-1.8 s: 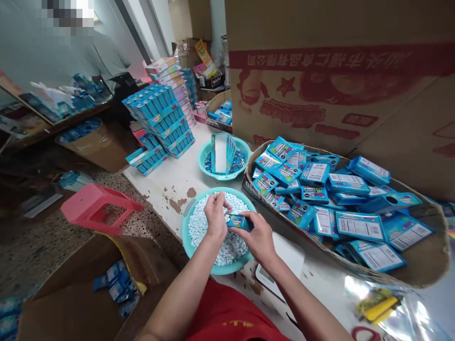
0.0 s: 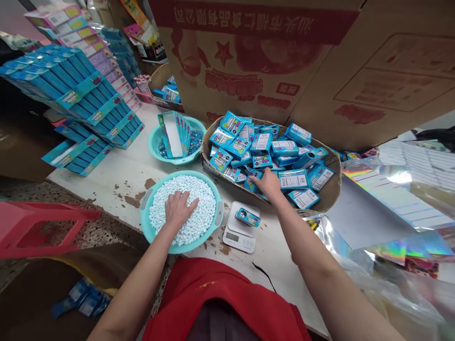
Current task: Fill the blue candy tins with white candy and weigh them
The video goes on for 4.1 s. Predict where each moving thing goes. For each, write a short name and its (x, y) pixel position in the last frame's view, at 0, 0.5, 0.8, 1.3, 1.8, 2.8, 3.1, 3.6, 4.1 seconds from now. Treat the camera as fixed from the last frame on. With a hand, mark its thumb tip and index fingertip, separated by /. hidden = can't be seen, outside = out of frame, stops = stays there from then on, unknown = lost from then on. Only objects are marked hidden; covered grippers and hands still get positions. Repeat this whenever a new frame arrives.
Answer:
blue candy box: (255, 176) (255, 195) (208, 207) (231, 198) (242, 205) (191, 202) stops
left hand: (195, 200)/(190, 194) (182, 193)/(182, 194) (168, 190)/(168, 193) (170, 191)/(170, 193) (176, 191)/(176, 194) (170, 176)/(171, 183) (172, 177)/(172, 182) (172, 177)/(173, 182) (173, 178)/(178, 181)
right hand: (252, 176)/(263, 172) (255, 197)/(263, 186) (205, 210)/(211, 201) (241, 184)/(231, 178) (249, 187)/(219, 187) (188, 205)/(186, 197) stops

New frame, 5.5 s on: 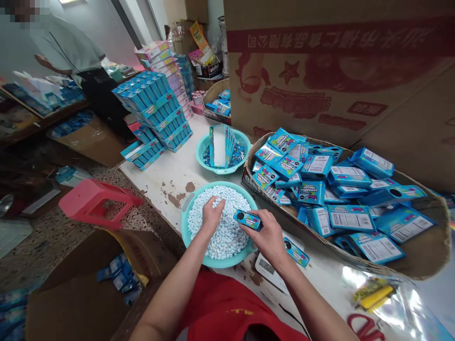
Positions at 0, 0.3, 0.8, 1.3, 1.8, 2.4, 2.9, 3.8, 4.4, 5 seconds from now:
blue candy box: (247, 220) (230, 223) (233, 218) (233, 217) (230, 215) (249, 222) (349, 279) (354, 293) (349, 291) (336, 286)
left hand: (225, 199)/(222, 203) (217, 194)/(216, 198) (222, 191)/(219, 196) (222, 188)/(221, 195) (223, 186)/(221, 191) (214, 187)/(215, 196) (284, 210)/(279, 224) (252, 204)/(242, 215) (284, 229)/(287, 229) (299, 259)/(296, 242)
right hand: (242, 223)/(247, 215) (228, 226)/(229, 217) (228, 223)/(231, 213) (228, 220)/(230, 211) (227, 218)/(228, 210) (243, 228)/(249, 216) (347, 276)/(355, 271) (358, 289)/(363, 285) (350, 289)/(356, 284) (325, 280)/(341, 270)

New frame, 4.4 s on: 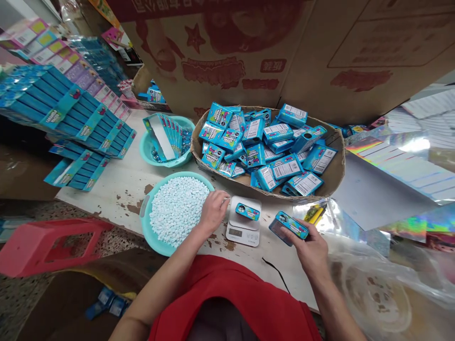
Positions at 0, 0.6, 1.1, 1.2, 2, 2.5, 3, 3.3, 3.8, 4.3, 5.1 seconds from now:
blue candy box: (247, 212) (242, 213) (216, 225) (214, 227) (235, 220) (245, 214) (244, 214) (247, 215) (161, 177) (136, 187) (135, 190)
blue candy box: (289, 227) (280, 227) (280, 228) (280, 228) (280, 228) (280, 228) (280, 228) (280, 228) (265, 219) (247, 208) (247, 208)
left hand: (230, 200)/(233, 199) (244, 220)/(242, 207) (192, 194)/(205, 201) (193, 196)/(202, 203) (188, 195)/(192, 196) (192, 198)/(194, 196) (223, 199)/(226, 195) (248, 216)/(248, 195) (165, 182)/(155, 174) (137, 188)/(125, 181) (184, 203)/(184, 201)
right hand: (284, 226)/(292, 220) (269, 227)/(281, 214) (214, 225)/(220, 219) (211, 226)/(217, 220) (235, 227)/(240, 216) (246, 223)/(252, 209) (290, 228)/(297, 221) (292, 230)/(297, 224) (259, 220)/(266, 211) (255, 212)/(261, 199) (272, 220)/(272, 218)

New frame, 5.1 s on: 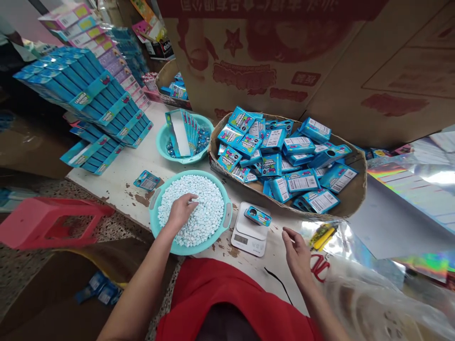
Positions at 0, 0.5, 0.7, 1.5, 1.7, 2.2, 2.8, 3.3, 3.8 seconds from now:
left hand: (196, 201)/(196, 199) (244, 205)/(242, 209) (249, 211)/(253, 214) (235, 200)/(237, 201) (217, 198)/(218, 199) (214, 198)/(214, 200) (238, 205)/(242, 202) (194, 204)/(194, 201) (228, 200)/(225, 201)
right hand: (284, 233)/(283, 230) (254, 221)/(258, 213) (256, 221)/(258, 214) (258, 224)/(263, 214) (274, 229)/(277, 220) (305, 189)/(325, 179) (300, 193)/(320, 182) stops

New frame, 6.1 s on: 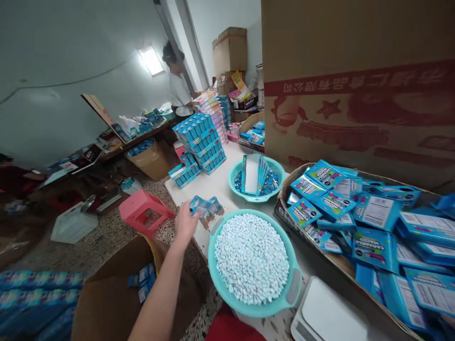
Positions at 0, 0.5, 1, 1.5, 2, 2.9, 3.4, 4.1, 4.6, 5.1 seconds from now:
blue candy box: hidden outside outside (331, 339) (291, 285) (268, 264) (269, 258) (269, 248) (273, 250) (285, 255)

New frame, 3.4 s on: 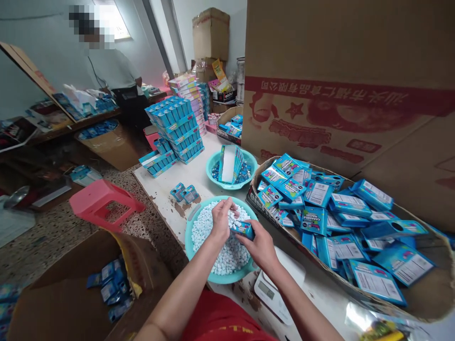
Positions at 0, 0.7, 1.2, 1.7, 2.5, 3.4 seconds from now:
blue candy box: (242, 228) (242, 222) (245, 225) (255, 229) (240, 229) (241, 227)
left hand: (232, 195)/(234, 205) (229, 192)/(233, 201) (219, 191)/(226, 195) (238, 219)/(234, 217) (229, 201)/(226, 203) (231, 195)/(230, 201)
right hand: (239, 232)/(242, 222) (239, 228)/(241, 218) (243, 230)/(246, 222) (253, 234)/(256, 226) (240, 234)/(239, 224) (241, 231)/(240, 221)

